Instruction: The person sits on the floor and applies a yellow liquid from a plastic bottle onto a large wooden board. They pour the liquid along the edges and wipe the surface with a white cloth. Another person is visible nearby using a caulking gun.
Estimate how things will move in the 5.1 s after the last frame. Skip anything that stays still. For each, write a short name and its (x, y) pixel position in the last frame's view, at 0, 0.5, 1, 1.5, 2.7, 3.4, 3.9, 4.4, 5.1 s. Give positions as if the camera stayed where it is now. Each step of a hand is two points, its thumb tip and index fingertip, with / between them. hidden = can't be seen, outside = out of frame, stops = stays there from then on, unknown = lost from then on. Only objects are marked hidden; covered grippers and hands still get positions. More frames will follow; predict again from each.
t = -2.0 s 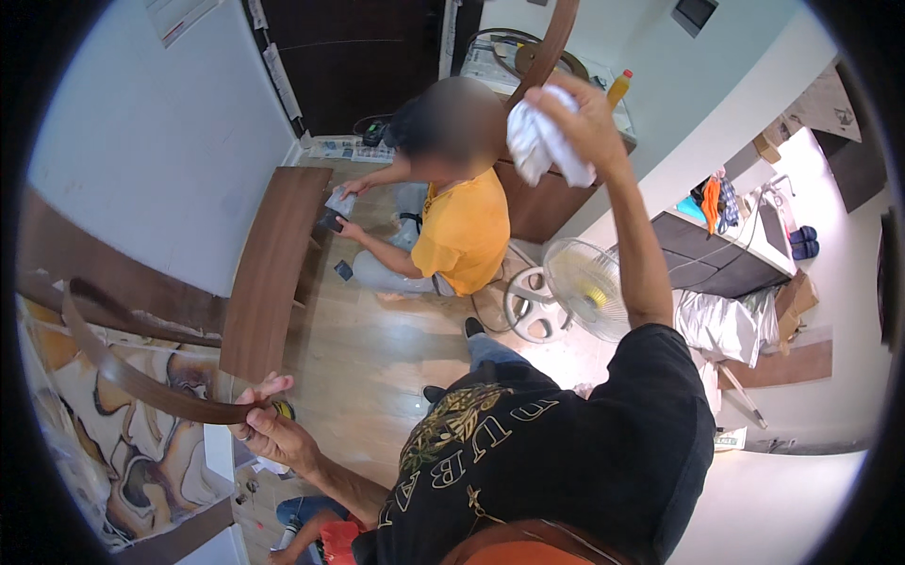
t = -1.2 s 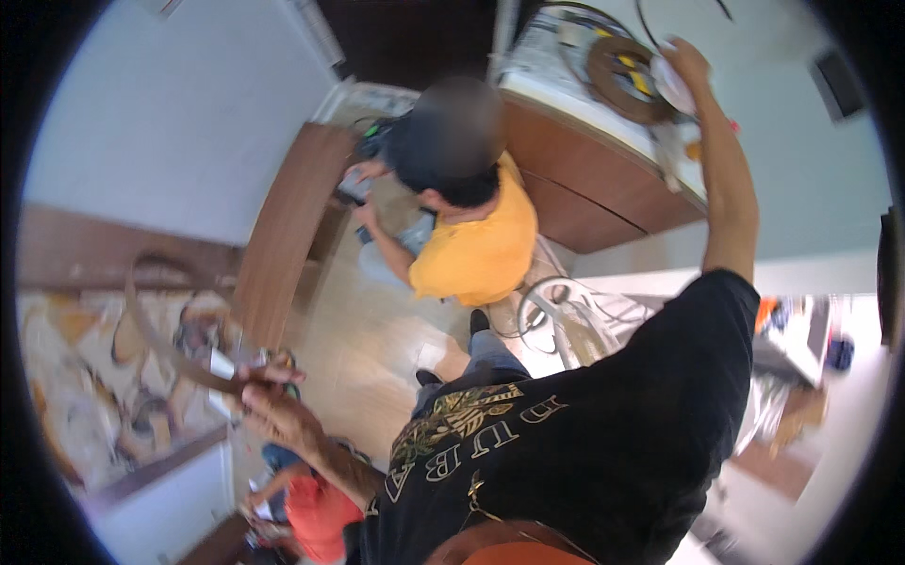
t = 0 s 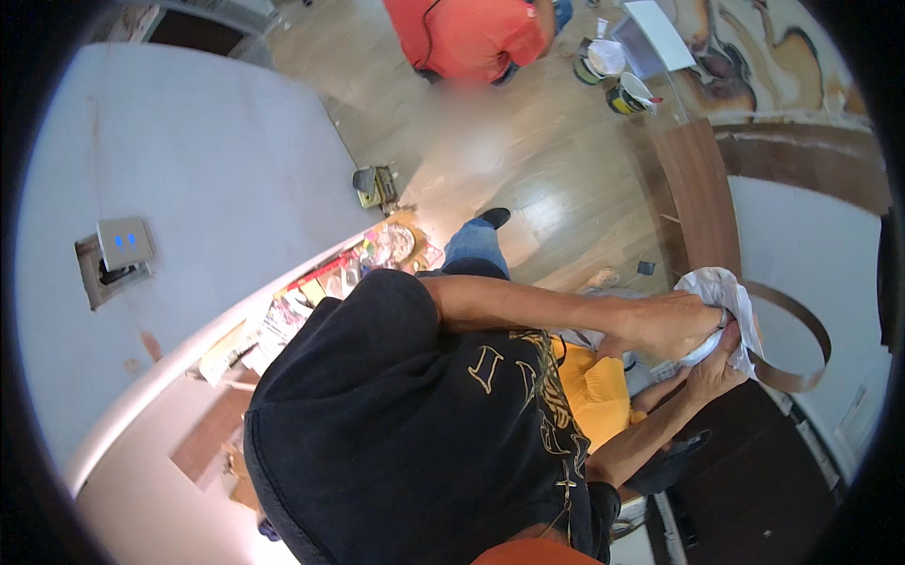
white cloth: (718, 308) (785, 242) (874, 287) hidden (718, 335) (726, 297) (851, 313) (640, 547) (591, 533)
long brown edge banding strip: (823, 346) (739, 260) (786, 302) (786, 327) (670, 316) (672, 317) (739, 323) (810, 349) (766, 422)
left hand: (706, 342)/(705, 334) (687, 281)/(680, 290) (673, 310)/(662, 321) (615, 304)/(605, 301) (630, 301)/(616, 308) (656, 321)/(633, 327) (615, 298)/(587, 306) (734, 329)/(713, 331) (712, 421)/(712, 402)
right hand: (735, 327)/(739, 308) (804, 250)/(810, 229) unknown

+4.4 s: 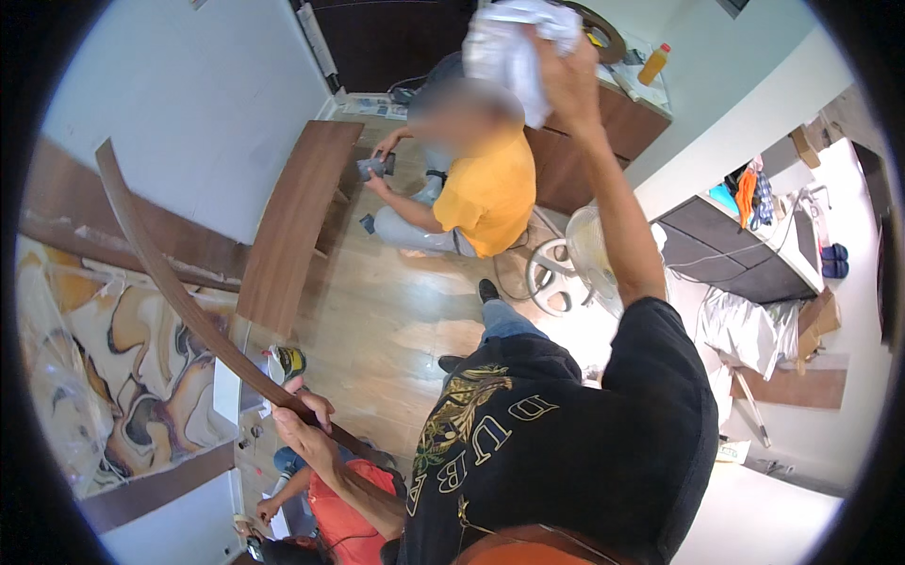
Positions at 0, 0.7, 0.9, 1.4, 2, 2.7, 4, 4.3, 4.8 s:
white cloth: (512, 51) (581, 37) (579, 39) (579, 39) (579, 39) (579, 39) hidden hidden hidden
long brown edge banding strip: (191, 314) (272, 130) (303, 127) (196, 467) hidden hidden (309, 253) (311, 256) (301, 257)
red-capped plastic bottle of yellow liquid: (653, 65) (653, 65) (653, 65) hidden hidden (309, 229) (323, 199) (328, 197) (333, 184)
left hand: (276, 411)/(296, 378) (330, 211)/(331, 210) (330, 205)/(327, 207) (225, 476)/(230, 477) unknown
right hand: (532, 32)/(535, 20) (581, 24)/(594, 16) (630, 49)/(642, 57) (510, 80)/(521, 70) (503, 42)/(513, 31) (295, 246)/(300, 231) (329, 187)/(329, 186) (324, 195)/(327, 191) (328, 184)/(333, 181)

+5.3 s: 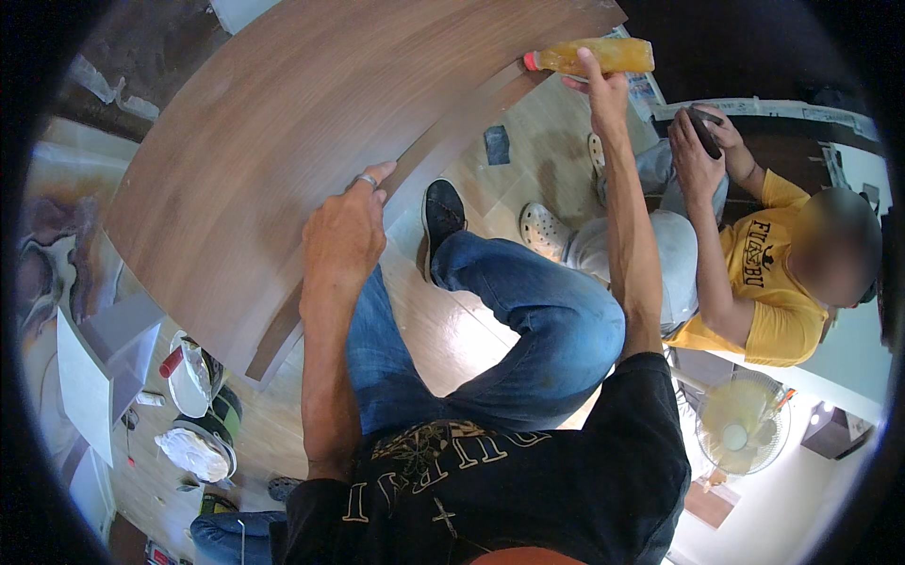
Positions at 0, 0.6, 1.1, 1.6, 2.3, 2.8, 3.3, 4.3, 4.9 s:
long brown edge banding strip: (417, 155) (417, 155) (419, 155) (422, 150) (417, 158) (427, 135) (439, 129) (445, 117) (433, 134)
red-capped plastic bottle of yellow liquid: (593, 56) (578, 39) (567, 44) (574, 43) (552, 51) (530, 71) (543, 62) (562, 103) (515, 76)
left hand: (380, 193)/(386, 167) (379, 197)/(387, 173) (384, 192)/(392, 167) (386, 192)/(394, 168) (388, 190)/(396, 168) (405, 166)/(409, 145) (413, 164)/(419, 147) (423, 148)/(430, 128) (418, 146)/(418, 123)
right hand: (582, 52)/(578, 50) (555, 43)/(569, 41) (542, 55)/(555, 51) (543, 53)/(556, 52) (513, 72)/(527, 71) (504, 84)/(523, 80) (504, 83)/(522, 77) (566, 96)/(549, 91) (487, 97)/(505, 85)

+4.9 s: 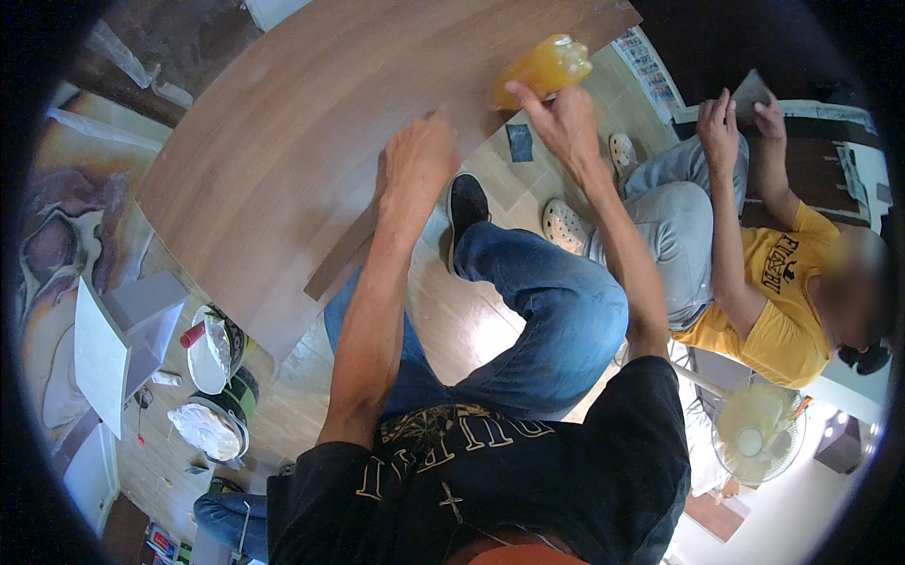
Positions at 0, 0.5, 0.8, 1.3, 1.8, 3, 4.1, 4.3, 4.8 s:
long brown edge banding strip: (464, 124) (466, 113) (467, 117) (475, 107) (473, 123) (484, 117) (474, 129) stops
red-capped plastic bottle of yellow liquid: (542, 71) (548, 54) (558, 63) (558, 58) (535, 86) (557, 73) (535, 89) (545, 76) (535, 83)
left hand: (449, 135)/(449, 113) (449, 134)/(448, 112) (441, 141)/(439, 116) (441, 144)/(435, 133) (457, 131)/(452, 119) (448, 145)/(439, 134) (437, 159)/(429, 145) (436, 157)/(430, 143) (446, 144)/(437, 129)
right hand: (516, 90)/(532, 80) (516, 71)/(536, 67) (529, 79)/(550, 73) (524, 72)/(537, 73) (510, 100)/(526, 97) (516, 92)/(535, 86) (495, 114)/(511, 101) (505, 103)/(521, 95) (510, 101)/(526, 93)

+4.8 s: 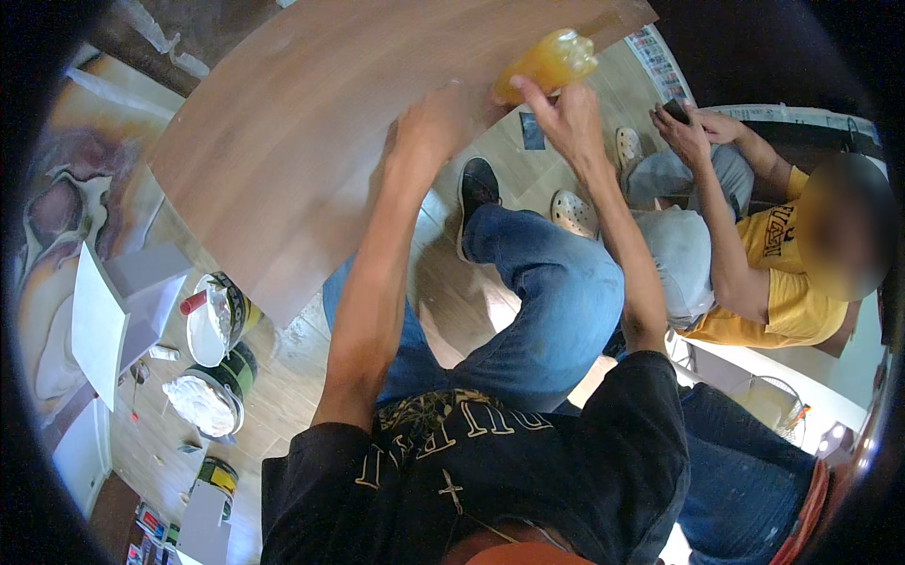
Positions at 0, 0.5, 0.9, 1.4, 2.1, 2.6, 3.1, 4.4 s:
long brown edge banding strip: (485, 106) (489, 102) (489, 106) (496, 103) (503, 98) (495, 91) (488, 105) (497, 94)
red-capped plastic bottle of yellow liquid: (546, 66) (548, 59) (557, 69) (571, 54) (567, 92) (520, 91) (544, 77) (525, 104)
left hand: (460, 121)/(451, 107) (448, 137)/(440, 124) (447, 135)/(438, 123) (444, 139)/(433, 126) (434, 142)/(427, 129) (434, 145)/(426, 129) (429, 152)/(427, 134) (418, 150)/(416, 129)
right hand: (523, 82)/(538, 76) (516, 78)/(531, 73) (519, 88)/(530, 84) (542, 66)/(549, 61) (531, 98)/(536, 96) (487, 104)/(504, 99) (505, 96)/(520, 93) (485, 118)/(494, 114)

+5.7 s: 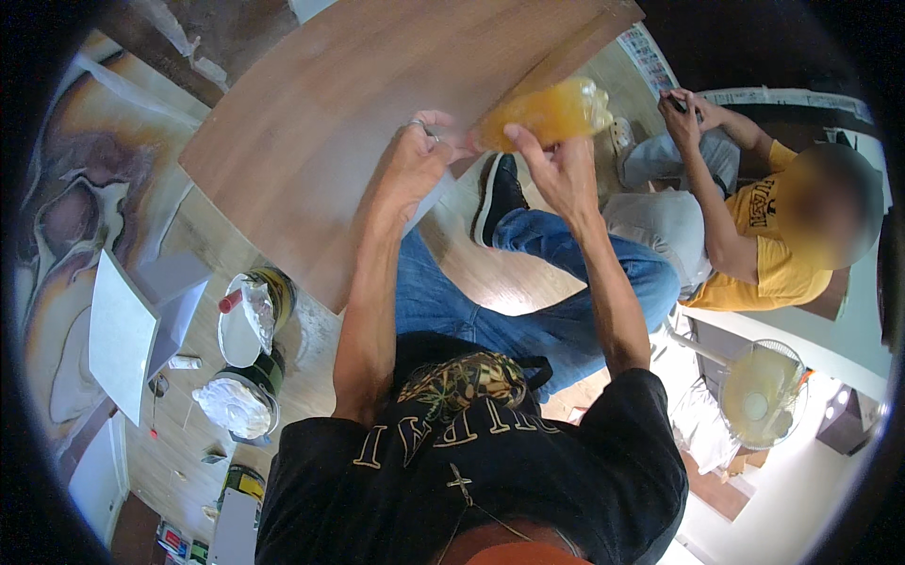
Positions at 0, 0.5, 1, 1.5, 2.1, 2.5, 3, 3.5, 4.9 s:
long brown edge banding strip: (534, 82) (537, 81) (531, 89) (533, 89) (527, 85) (513, 99) (504, 91) (516, 64) (517, 74)
red-capped plastic bottle of yellow liquid: (546, 114) (550, 123) (546, 137) (557, 146) (565, 121) (571, 84) (551, 167) (463, 218) (450, 239)
left hand: (454, 143)/(448, 124) (464, 143)/(449, 123) (461, 138)/(447, 117) (453, 140)/(441, 124) (444, 144)/(432, 120) (440, 151)/(430, 126) (399, 149)/(385, 126) (367, 140)/(342, 110) (355, 163)/(325, 129)
right hand: (514, 131)/(524, 122) (522, 136)/(529, 124) (514, 151)/(528, 135) (531, 156)/(539, 148) (528, 130)/(534, 120) (541, 86)/(547, 87) (560, 163)/(540, 154) (474, 205)/(460, 208) (464, 242)/(450, 245)

